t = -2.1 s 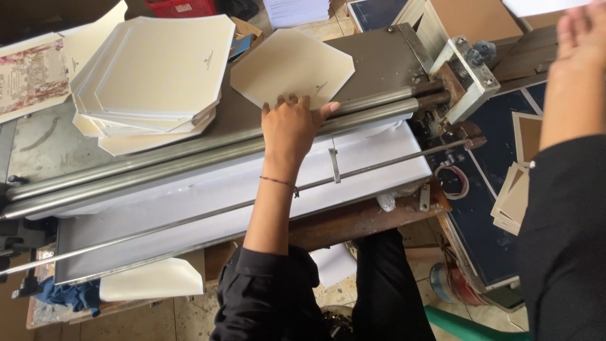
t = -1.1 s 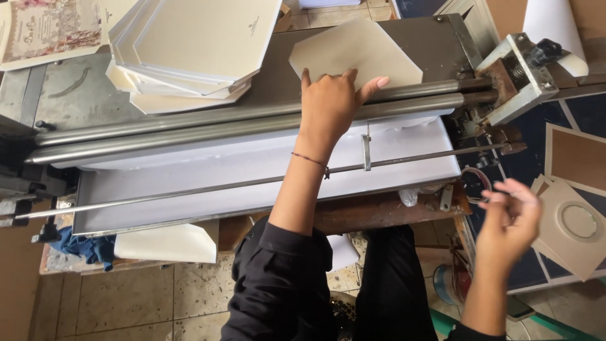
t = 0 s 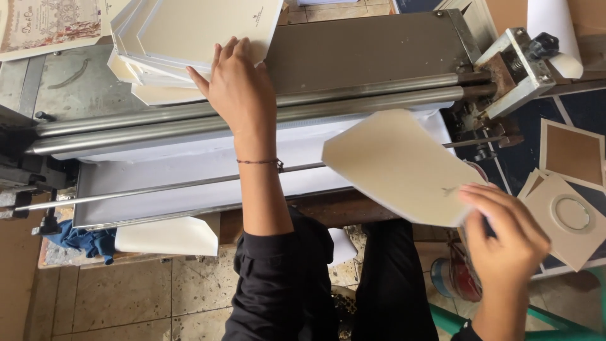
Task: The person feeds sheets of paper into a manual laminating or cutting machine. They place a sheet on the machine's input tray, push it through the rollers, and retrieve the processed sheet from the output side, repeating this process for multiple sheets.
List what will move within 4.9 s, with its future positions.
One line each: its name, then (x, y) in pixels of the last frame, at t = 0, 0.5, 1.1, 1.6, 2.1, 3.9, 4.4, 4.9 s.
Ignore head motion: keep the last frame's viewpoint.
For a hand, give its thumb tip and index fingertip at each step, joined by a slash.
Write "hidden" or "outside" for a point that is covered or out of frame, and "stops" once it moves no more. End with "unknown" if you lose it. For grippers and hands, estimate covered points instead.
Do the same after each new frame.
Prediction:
cream octagonal sheet with white back: (402, 169) (485, 210) (490, 209) (520, 208) (532, 200) hidden hidden (536, 26)
cream octagonal sheet with white back: (206, 21) (214, 18) (209, 25) (201, 30) (211, 24) (368, 64) stops
left hand: (253, 74)/(250, 47) (240, 52)/(250, 52) (240, 45)/(240, 46) (252, 44)/(247, 16) (257, 32)/(255, 6) (368, 105)/(391, 82) (373, 108)/(390, 81) (367, 105)/(388, 78)
right hand: (477, 194)/(463, 193) (514, 224)/(530, 217) (543, 234)/(553, 230) (576, 249)/(587, 231) (577, 252)/(580, 244) unknown

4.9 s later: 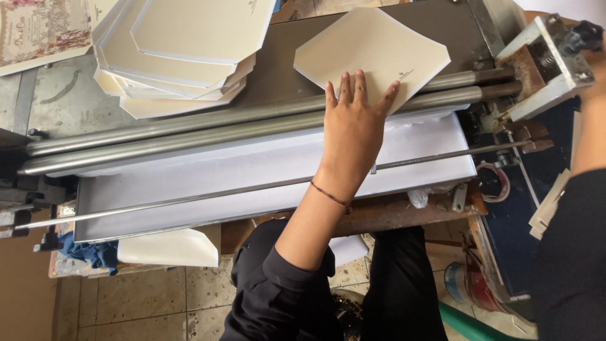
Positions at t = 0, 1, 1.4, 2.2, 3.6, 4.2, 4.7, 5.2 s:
cream octagonal sheet with white back: (371, 60) (375, 60) (380, 63) (368, 63) (372, 69) (364, 66) (358, 66) (351, 68)
left hand: (373, 112)/(397, 81) (386, 120)/(400, 83) (416, 130)/(402, 83) (399, 113)/(390, 95) (374, 128)/(381, 80) (362, 123)/(366, 87) (384, 101)/(358, 107) (354, 100)/(348, 92)
right hand: (587, 40)/(591, 42) (524, 204)/(510, 215) stops

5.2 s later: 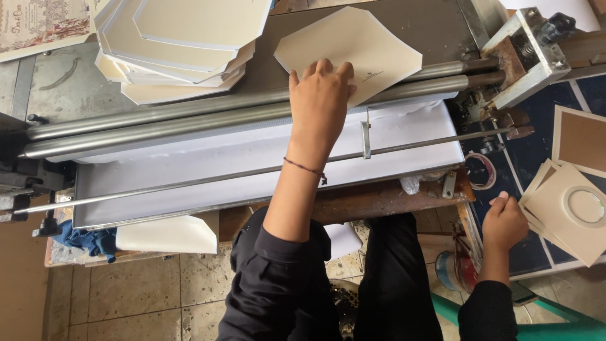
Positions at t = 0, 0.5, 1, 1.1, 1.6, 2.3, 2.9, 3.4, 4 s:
cream octagonal sheet with white back: (348, 56) (349, 60) (362, 65) (362, 65) (372, 71) (366, 72) (351, 35) (357, 41) (372, 112)
left hand: (350, 87)/(345, 79) (355, 91)/(346, 78) (357, 96)/(357, 75) (356, 97)/(356, 74) (360, 104)/(363, 71) (352, 108)/(358, 76) (350, 64)/(335, 80) (366, 59)/(343, 73) (286, 33)/(272, 4)
right hand: (507, 192)/(494, 201) (506, 193)/(494, 202) (506, 193)/(494, 201) (506, 193)/(494, 201) (506, 192)/(493, 202) (505, 192)/(494, 201) (504, 192)/(494, 200) (507, 192)/(495, 200) (407, 161)/(421, 141)

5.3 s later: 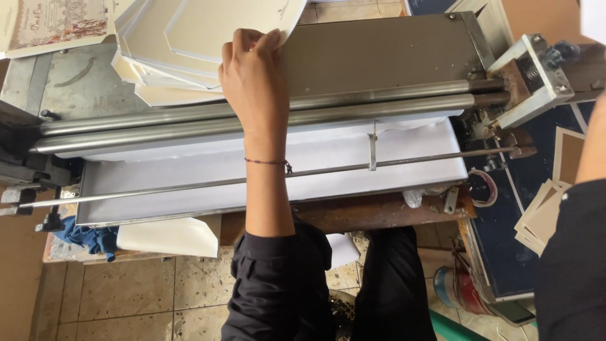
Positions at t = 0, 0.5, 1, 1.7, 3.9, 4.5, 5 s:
cream octagonal sheet with white back: (232, 19) (347, 33) (353, 61) (363, 133) hidden (532, 30) (532, 30)
cream octagonal sheet with white back: hidden (195, 40) (195, 40) (195, 40) (344, 35) (346, 38) (365, 63)
left hand: (271, 50)/(281, 36) (359, 61)/(363, 56) (377, 73)/(351, 82) (280, 70)/(252, 34) (347, 64)/(344, 66) (357, 70)/(346, 69) (380, 72)/(351, 80)

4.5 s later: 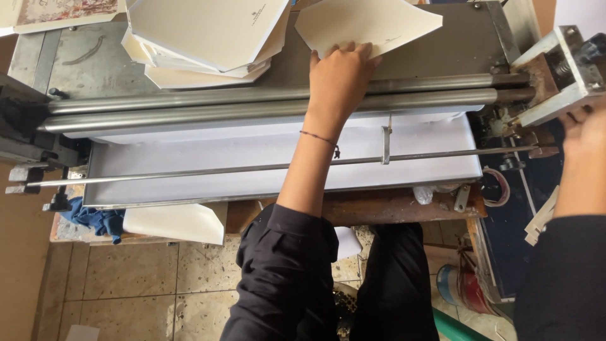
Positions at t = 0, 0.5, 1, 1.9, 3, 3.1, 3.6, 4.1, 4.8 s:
cream octagonal sheet with white back: (367, 25) (388, 52) (404, 117) (560, 159) (551, 194) (548, 195) (545, 194) (542, 194) (541, 199)
cream octagonal sheet with white back: (208, 25) (208, 25) (208, 25) (280, 11) (394, 56) (395, 59) (404, 61) (400, 62) (398, 61)
left hand: (377, 60)/(365, 59) (402, 63)/(370, 70) (288, 43)/(255, 19) (313, 25)/(323, 13) (393, 100)/(405, 79) (397, 101)/(405, 83) (411, 105)/(414, 91) (411, 102)/(414, 88) (411, 103)/(415, 86)
right hand: (601, 91)/(592, 80) (527, 135)/(527, 119) (424, 162)/(416, 151) (571, 200)/(581, 195) (525, 222)/(535, 214) (525, 222)/(535, 213) (523, 222)/(534, 215) (522, 221)/(531, 217) (522, 221)/(536, 215)

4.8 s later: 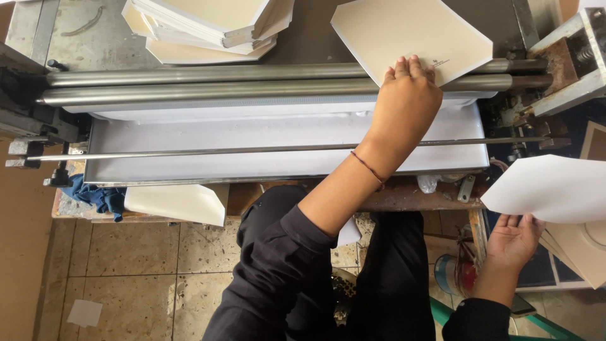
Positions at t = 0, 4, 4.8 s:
cream octagonal sheet with white back: (550, 189) outside outside
cream octagonal sheet with white back: (410, 40) (443, 35) (416, 38)
left hand: (421, 85)/(426, 67) (466, 135)/(458, 70) (427, 107)/(435, 67)
right hand: (527, 213)/(541, 207) outside (531, 221)/(517, 236)

